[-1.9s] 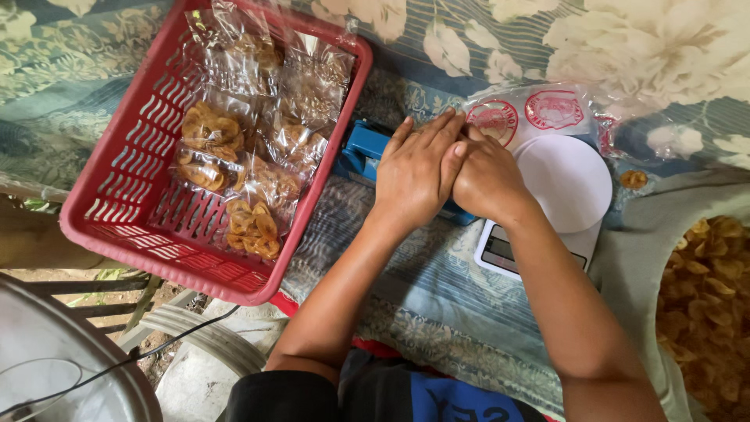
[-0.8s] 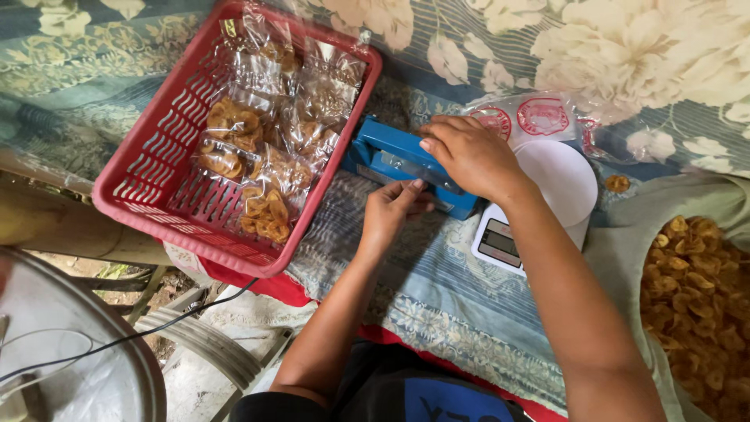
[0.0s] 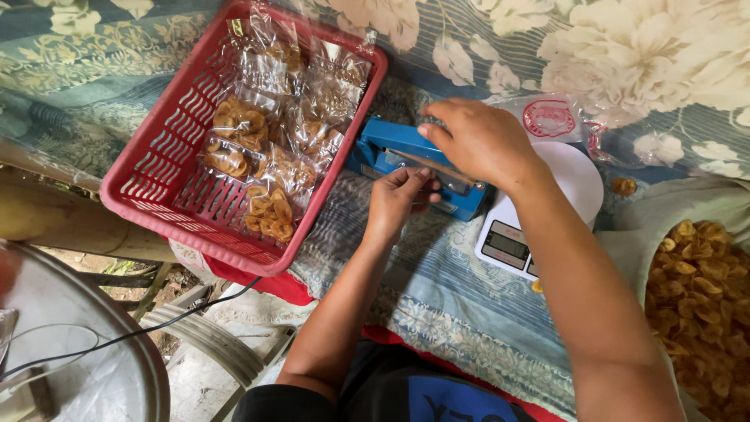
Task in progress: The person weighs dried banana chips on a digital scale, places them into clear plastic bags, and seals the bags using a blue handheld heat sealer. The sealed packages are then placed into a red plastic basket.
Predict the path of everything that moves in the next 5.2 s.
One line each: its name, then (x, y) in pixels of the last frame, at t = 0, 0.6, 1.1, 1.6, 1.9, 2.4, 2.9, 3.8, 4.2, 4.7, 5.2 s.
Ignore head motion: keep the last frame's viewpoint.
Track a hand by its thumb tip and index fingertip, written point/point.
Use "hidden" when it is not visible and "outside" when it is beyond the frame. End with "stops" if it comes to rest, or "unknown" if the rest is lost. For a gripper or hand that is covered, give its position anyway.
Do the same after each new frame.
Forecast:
blue heat sealer: (416, 162) (434, 152) stops
clear bag of banana chips: (422, 171) (450, 175) (527, 164) (585, 210) (577, 210) (562, 210) (455, 200) (237, 171) (218, 171) (231, 170) (254, 167)
left hand: (424, 170)/(431, 178) (436, 164)/(446, 170) (490, 186)/(496, 180) (572, 198)/(572, 190) (557, 196)/(564, 186) (546, 199)/(554, 190) (440, 168)/(446, 163) (226, 138)/(226, 135) (208, 129)/(199, 121) (247, 66)/(234, 57) (603, 174)/(582, 136)
right hand: (423, 128)/(429, 112) (466, 203)/(474, 154) (571, 148)/(554, 147) (659, 189)/(640, 182) (580, 215)/(583, 192) (568, 217)/(571, 196) (499, 202)/(490, 185) (292, 202)/(284, 194) (281, 205)/(271, 193) (357, 198)/(348, 183) (624, 166)/(640, 150)

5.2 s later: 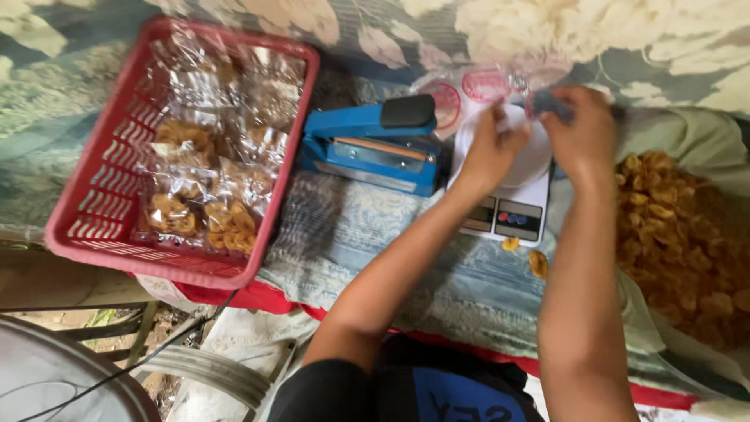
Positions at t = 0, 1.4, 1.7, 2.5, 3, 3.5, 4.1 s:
empty clear plastic bag: (541, 96) (568, 66) (626, 90) (590, 157) (607, 148) (603, 132) (621, 132)
left hand: (532, 130)/(506, 97) (524, 96)/(499, 55) (529, 109)/(523, 79) (575, 134)/(574, 136) (585, 119)/(586, 117) (596, 139)/(573, 129) (634, 136)/(623, 83)
right hand: (550, 118)/(560, 99) (592, 59)/(587, 64) (638, 95)/(637, 87) (587, 148)/(583, 148) (616, 138)/(633, 112) (610, 154)/(630, 130) (645, 137)/(650, 111)

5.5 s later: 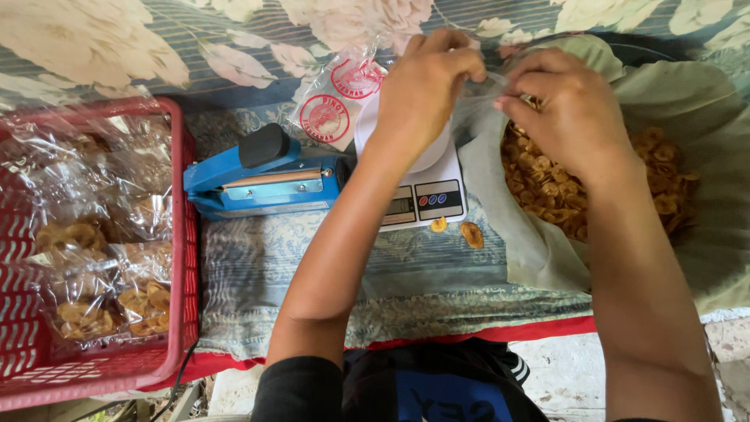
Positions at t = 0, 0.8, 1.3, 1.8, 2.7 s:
handful of banana chips: hidden hidden (570, 134) (599, 117) (490, 61)
left hand: (473, 76)/(476, 73) (467, 64)/(473, 51) (481, 67)/(484, 53) (488, 70)/(481, 66) (461, 58)/(461, 47)
right hand: (499, 101)/(513, 97) (569, 146)/(561, 119) (564, 146)/(576, 124) (591, 117)/(587, 114) (497, 74)/(500, 62)

